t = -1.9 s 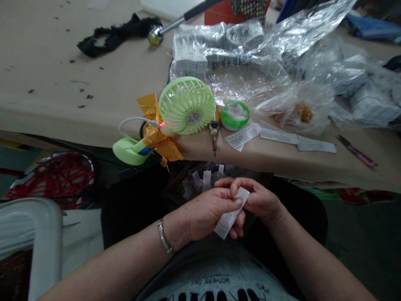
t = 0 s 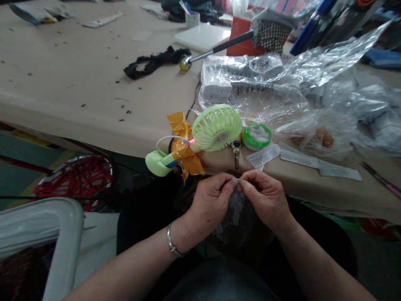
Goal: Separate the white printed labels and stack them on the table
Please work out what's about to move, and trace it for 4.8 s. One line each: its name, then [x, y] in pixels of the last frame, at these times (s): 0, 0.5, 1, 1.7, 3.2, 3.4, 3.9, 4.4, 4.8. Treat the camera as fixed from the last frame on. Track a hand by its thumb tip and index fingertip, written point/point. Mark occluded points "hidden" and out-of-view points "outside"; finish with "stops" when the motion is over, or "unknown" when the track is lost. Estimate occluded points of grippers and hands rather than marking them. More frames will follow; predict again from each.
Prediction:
white printed label stack: [237, 186] [237, 180] [237, 177] hidden hidden hidden hidden hidden hidden
white printed label stack: hidden hidden hidden hidden [261, 197] [259, 198] [268, 203] [268, 206] [260, 205]
left hand: [235, 182]/[241, 187] [234, 178]/[239, 184] [233, 175]/[238, 184] [223, 192]/[227, 188] [268, 187]/[269, 188] [268, 187]/[270, 188] [286, 192]/[283, 192] [284, 194]/[278, 196] [268, 193]/[270, 196]
right hand: [240, 182]/[240, 187] [242, 179]/[240, 182] [242, 175]/[240, 180] [256, 150]/[260, 132] [283, 175]/[290, 159] [292, 179]/[289, 172] [278, 212]/[272, 213] [274, 217]/[268, 216] [318, 189]/[324, 173]

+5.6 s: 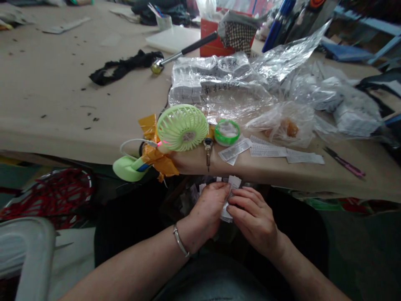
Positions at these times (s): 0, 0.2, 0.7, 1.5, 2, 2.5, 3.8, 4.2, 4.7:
white printed label stack: [229, 199] [228, 199] [232, 205] [229, 223] [230, 222] [223, 215] [210, 186] [208, 181] [210, 176]
left hand: [239, 186]/[236, 191] [237, 186]/[236, 192] [238, 189]/[242, 194] [245, 214]/[248, 225] [247, 213]/[247, 224] [238, 201]/[236, 215] [211, 187]/[215, 190] [205, 178]/[211, 183] [204, 174]/[210, 181]
right hand: [234, 210]/[226, 212] [233, 211]/[224, 211] [246, 193]/[247, 186] [246, 227]/[229, 205] [245, 212]/[228, 201] [233, 203]/[226, 188] [214, 184]/[215, 189] [212, 176]/[212, 181] [213, 174]/[213, 178]

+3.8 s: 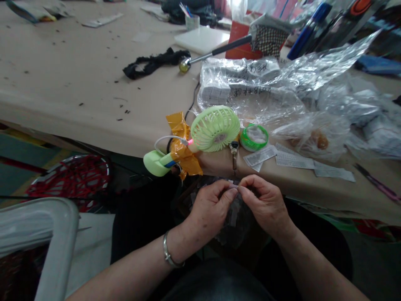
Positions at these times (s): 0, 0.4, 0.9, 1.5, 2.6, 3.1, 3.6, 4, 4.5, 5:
white printed label stack: [235, 189] [234, 183] [235, 179] [231, 182] hidden hidden hidden hidden hidden hidden
white printed label stack: hidden hidden hidden hidden [252, 202] [261, 204] [264, 209] [261, 212] [258, 211] [256, 209]
white printed label: hidden hidden hidden hidden [291, 158] [289, 184] hidden hidden hidden hidden
left hand: [237, 190]/[241, 194] [232, 181]/[237, 186] [230, 177]/[236, 184] [227, 186]/[233, 188] [261, 187]/[264, 191] [270, 190]/[275, 193] [281, 199]/[279, 202] [276, 197]/[275, 201] [266, 198]/[270, 201] [268, 198]/[267, 200]
right hand: [240, 188]/[240, 193] [239, 179]/[238, 184] [240, 177]/[238, 181] [255, 177]/[256, 165] [278, 179]/[287, 161] [290, 195]/[284, 193] [267, 219]/[262, 222] [270, 220]/[264, 217] [323, 191]/[323, 179] [263, 221]/[256, 221]

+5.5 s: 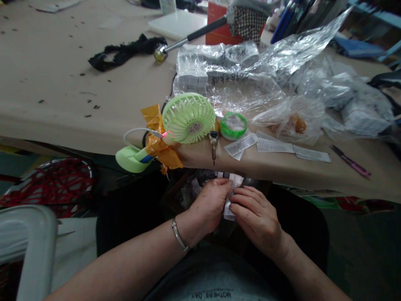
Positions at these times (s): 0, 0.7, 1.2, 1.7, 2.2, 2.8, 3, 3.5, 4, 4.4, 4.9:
white printed label stack: [231, 197] [233, 203] [235, 212] [228, 205] [221, 203] [214, 178] [214, 175] [214, 171] [214, 168] [213, 173] [219, 174]
white printed label stack: hidden hidden hidden hidden hidden hidden hidden hidden hidden [237, 144] [245, 149]
left hand: [242, 184]/[239, 190] [241, 188]/[248, 192] [248, 197]/[253, 206] [240, 190]/[243, 199] [231, 188]/[235, 195] [214, 179]/[220, 181] [212, 173]/[217, 176] [210, 169]/[216, 173] [209, 167]/[216, 173] [207, 177]/[213, 176] [226, 183]/[229, 189]
right hand: [236, 209]/[229, 209] [249, 194]/[247, 180] [247, 205]/[236, 193] [240, 193]/[235, 175] [234, 186]/[231, 183] [220, 176]/[220, 180] [219, 172]/[219, 177] [219, 168]/[217, 173] [219, 167]/[217, 170] [238, 166]/[236, 159] [247, 164]/[241, 161]

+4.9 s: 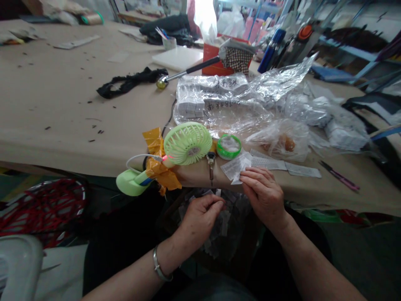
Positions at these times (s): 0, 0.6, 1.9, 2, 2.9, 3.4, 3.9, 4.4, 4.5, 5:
white printed label stack: [241, 170] [239, 206] [241, 214] [242, 214] [236, 219] [231, 217] [238, 234] [236, 235] [233, 232] [221, 231]
left hand: [225, 203]/[228, 209] [245, 193]/[248, 195] [249, 201]/[252, 203] [248, 201]/[251, 204] [247, 203]/[247, 202] [243, 203]/[242, 206] [247, 214]/[252, 226] [246, 218]/[249, 230] [244, 215]/[246, 227] [234, 211]/[237, 223]
right hand: [245, 183]/[238, 180] [257, 183]/[263, 164] [272, 203]/[269, 189] [284, 188]/[297, 168] [242, 225]/[235, 229] [236, 228]/[228, 230] [250, 230]/[233, 209] [242, 224]/[231, 208] [241, 218]/[234, 198] [234, 214]/[229, 197]

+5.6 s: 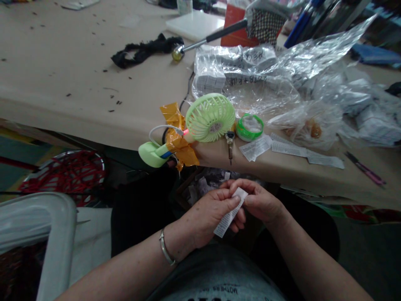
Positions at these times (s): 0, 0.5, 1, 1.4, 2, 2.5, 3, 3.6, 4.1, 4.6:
white printed label stack: [230, 212] [226, 202] [226, 185] [230, 174] [230, 170] [230, 168] [226, 172] hidden hidden hidden
white printed label: hidden hidden hidden hidden hidden hidden [254, 146] [258, 176] [249, 196] [242, 201]
left hand: [247, 197]/[247, 210] [237, 186]/[238, 201] [233, 183]/[236, 196] [226, 173]/[230, 175] [226, 167]/[230, 172] [225, 165]/[230, 171] [221, 177]/[225, 173] [261, 168]/[265, 178] [260, 182]/[260, 187] [252, 188]/[251, 192]
right hand: [244, 203]/[232, 195] [237, 186]/[237, 186] [231, 178]/[231, 183] [233, 173]/[233, 178] [235, 168]/[234, 172] [235, 166]/[233, 170] [257, 165]/[256, 151] [261, 187]/[254, 185] [255, 147]/[254, 128] [289, 155]/[287, 151]

